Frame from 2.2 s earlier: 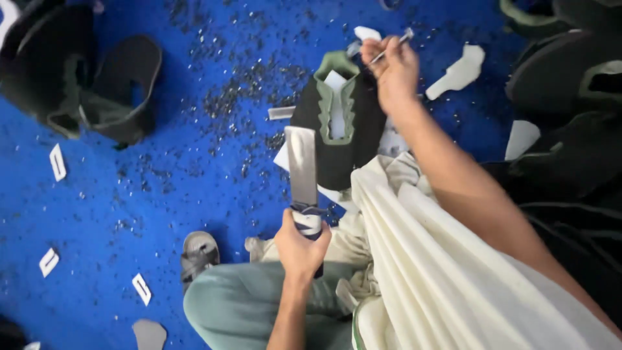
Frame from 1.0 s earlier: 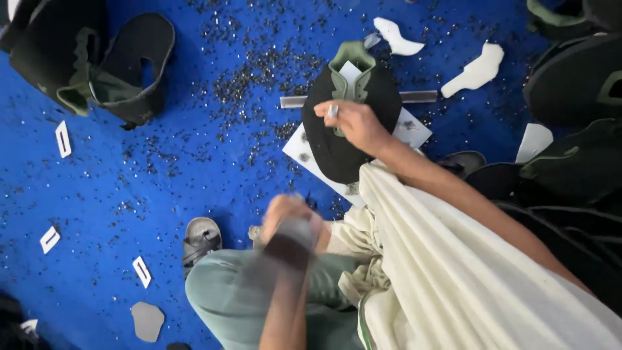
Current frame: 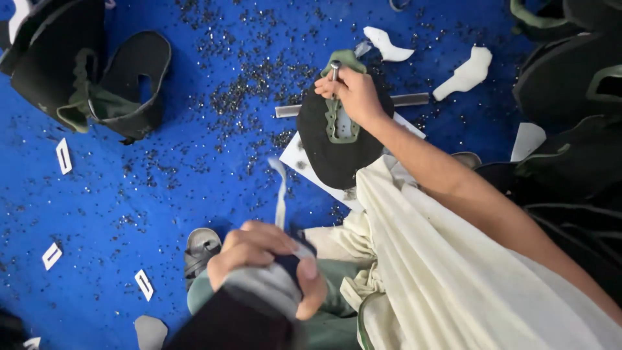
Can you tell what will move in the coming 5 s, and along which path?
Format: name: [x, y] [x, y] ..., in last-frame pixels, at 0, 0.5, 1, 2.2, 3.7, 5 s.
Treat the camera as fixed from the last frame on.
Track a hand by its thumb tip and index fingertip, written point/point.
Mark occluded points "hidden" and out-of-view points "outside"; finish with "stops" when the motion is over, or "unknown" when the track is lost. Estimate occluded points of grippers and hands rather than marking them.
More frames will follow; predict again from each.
flat metal striking bar with wrapped handle: [238, 316] [261, 187] [303, 193] hidden [311, 210] [245, 317]
small metal hole punch: [334, 78] [340, 58] [365, 55] [346, 122] [347, 110] [351, 103]
black shoe upper with green trim: hidden hidden hidden [340, 151] [343, 117] [343, 117]
left hand: [311, 225]/[264, 225] [323, 224]/[295, 220] [323, 230]/[299, 222] [329, 170]/[328, 139] [326, 259]/[295, 220] [317, 249]/[282, 243]
right hand: [329, 83]/[325, 85] [333, 61]/[332, 65] [372, 46]/[364, 54] [342, 130]/[335, 124] [344, 114]/[341, 115] [347, 111]/[342, 112]

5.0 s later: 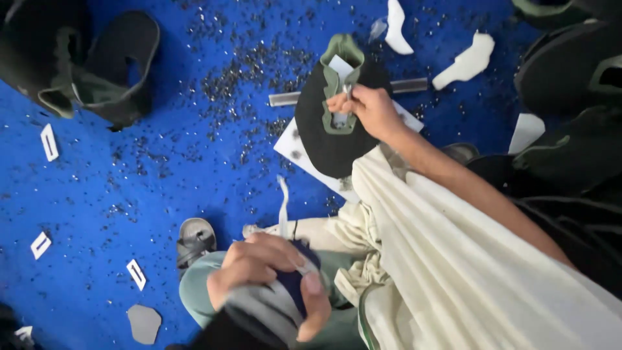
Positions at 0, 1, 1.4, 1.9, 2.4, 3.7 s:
flat metal striking bar with wrapped handle: [243, 326] [279, 173] [318, 157] [292, 201] [218, 246] [265, 298]
small metal hole punch: [348, 96] [353, 64] [345, 81] [341, 78] [327, 96] [326, 92]
left hand: [317, 251]/[280, 246] [320, 208]/[299, 202] [337, 192]/[316, 177] [329, 182]/[311, 179] [311, 250]/[279, 245] [311, 232]/[279, 224]
right hand: [345, 104]/[339, 105] [351, 56]/[345, 62] [345, 84]/[334, 81] [340, 80]/[333, 69] [320, 104]/[316, 108] [322, 96]/[316, 95]

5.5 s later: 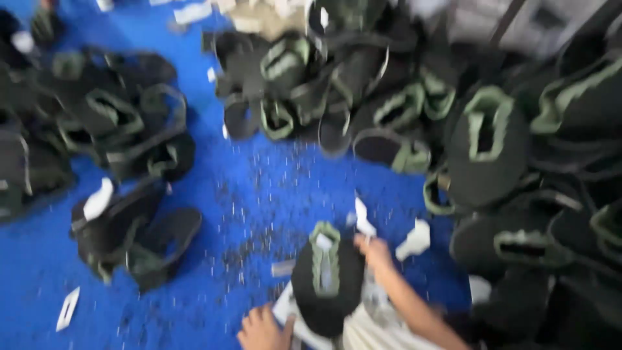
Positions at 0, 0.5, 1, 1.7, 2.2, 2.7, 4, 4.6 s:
small metal hole punch: [367, 241] [399, 140] [376, 195] [368, 225] [363, 232] hidden [374, 257] [379, 230]
black shoe upper with green trim: [391, 151] [391, 151] [336, 192] [333, 235] [326, 245] [321, 277] [326, 256] [332, 258]
right hand: [358, 243]/[358, 245] [392, 148]/[400, 125] [364, 189]/[372, 185] [355, 229]/[360, 217] [349, 240]/[353, 228] [341, 273]/[334, 252] [383, 262]/[372, 253] [370, 239]/[367, 237]

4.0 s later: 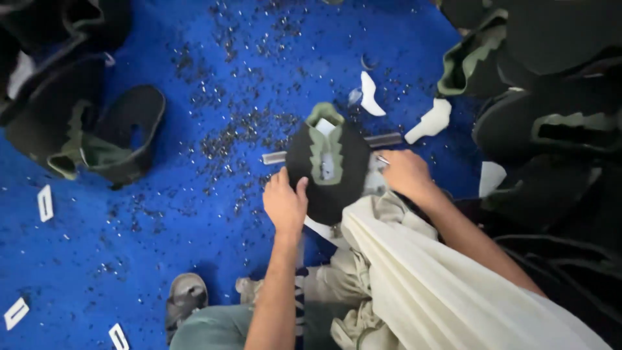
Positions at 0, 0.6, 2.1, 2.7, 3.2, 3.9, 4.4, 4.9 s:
flat metal striking bar with wrapped handle: [299, 277] [299, 277] outside [257, 343] [207, 323] outside [282, 234] [309, 222]
small metal hole punch: [382, 160] [391, 131] [345, 150] [345, 142] [346, 131] [346, 124] [330, 143] [325, 160]
left hand: [304, 178]/[286, 167] [308, 221]/[281, 193] [329, 295]/[297, 289] [322, 279]/[296, 279] [317, 269]/[282, 260] [324, 272]/[300, 269] [319, 267]/[295, 268] [321, 255]/[302, 246]
right hand: [392, 165]/[380, 155] [381, 142]/[376, 139] [340, 157]/[335, 158] [340, 146]/[336, 147] [341, 132]/[340, 132] [339, 128]/[336, 131] [329, 141]/[325, 145] [320, 175]/[312, 172]

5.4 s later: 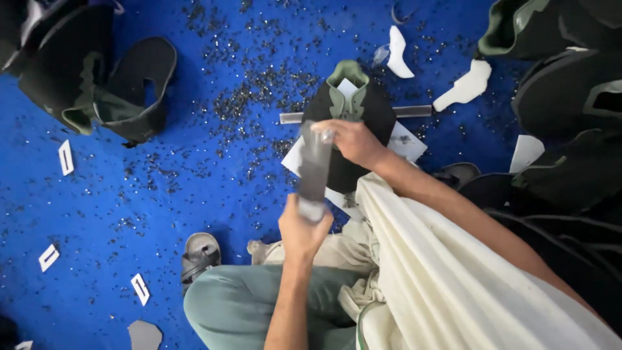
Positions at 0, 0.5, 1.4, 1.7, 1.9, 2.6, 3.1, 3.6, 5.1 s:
flat metal striking bar with wrapped handle: [313, 183] [288, 221] [219, 240] [317, 148] [314, 208] [302, 231] stops
small metal hole punch: [328, 135] [333, 110] [344, 66] [339, 84] [407, 59] [456, 85] hidden hidden hidden
black shoe upper with green trim: [515, 27] [515, 27] [515, 27] [515, 27] [515, 27] [466, 64] [340, 113] [347, 115] [354, 89]
left hand: [326, 213]/[305, 203] [325, 211]/[302, 208] [320, 224]/[290, 224] [329, 195]/[307, 178] [318, 243]/[292, 224] [292, 80]/[286, 70] [305, 125]/[302, 113] [326, 169]/[342, 146] [328, 131]/[348, 116]
right hand: [326, 129]/[319, 126] [331, 114]/[324, 109] [338, 66]/[334, 69] [340, 80]/[336, 75] [405, 42]/[393, 43] [433, 86]/[448, 66] [367, 113]/[372, 85] [391, 146]/[369, 125] [386, 107]/[370, 92]

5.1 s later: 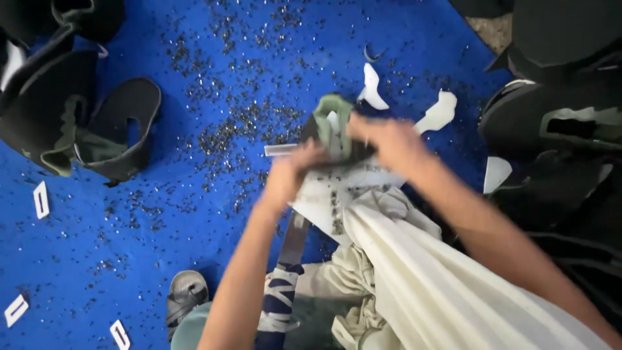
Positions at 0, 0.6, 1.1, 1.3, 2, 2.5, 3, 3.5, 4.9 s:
flat metal striking bar with wrapped handle: [288, 267] [288, 267] [288, 275] [269, 252] [238, 256] [287, 219] [314, 212] [323, 192] outside
small metal hole punch: hidden [361, 147] [335, 155] [336, 166] [337, 146] [343, 135] [348, 130] hidden [312, 158]
black shoe upper with green trim: [333, 134] [330, 164] stops
left hand: [312, 172]/[330, 158] [325, 253]/[319, 224] [306, 316]/[283, 289] [310, 308]/[270, 273] [320, 283]/[278, 274] [321, 257]/[298, 254] [329, 247]/[310, 239] [332, 237]/[312, 224] [303, 339]/[261, 327]
right hand: [364, 147]/[348, 134] [355, 162]/[345, 157] [333, 166]/[332, 168] [333, 175]/[325, 169] [332, 150]/[329, 153] [336, 138]/[332, 142] [340, 141]/[336, 140] [333, 146]/[321, 139] [310, 167]/[308, 169]

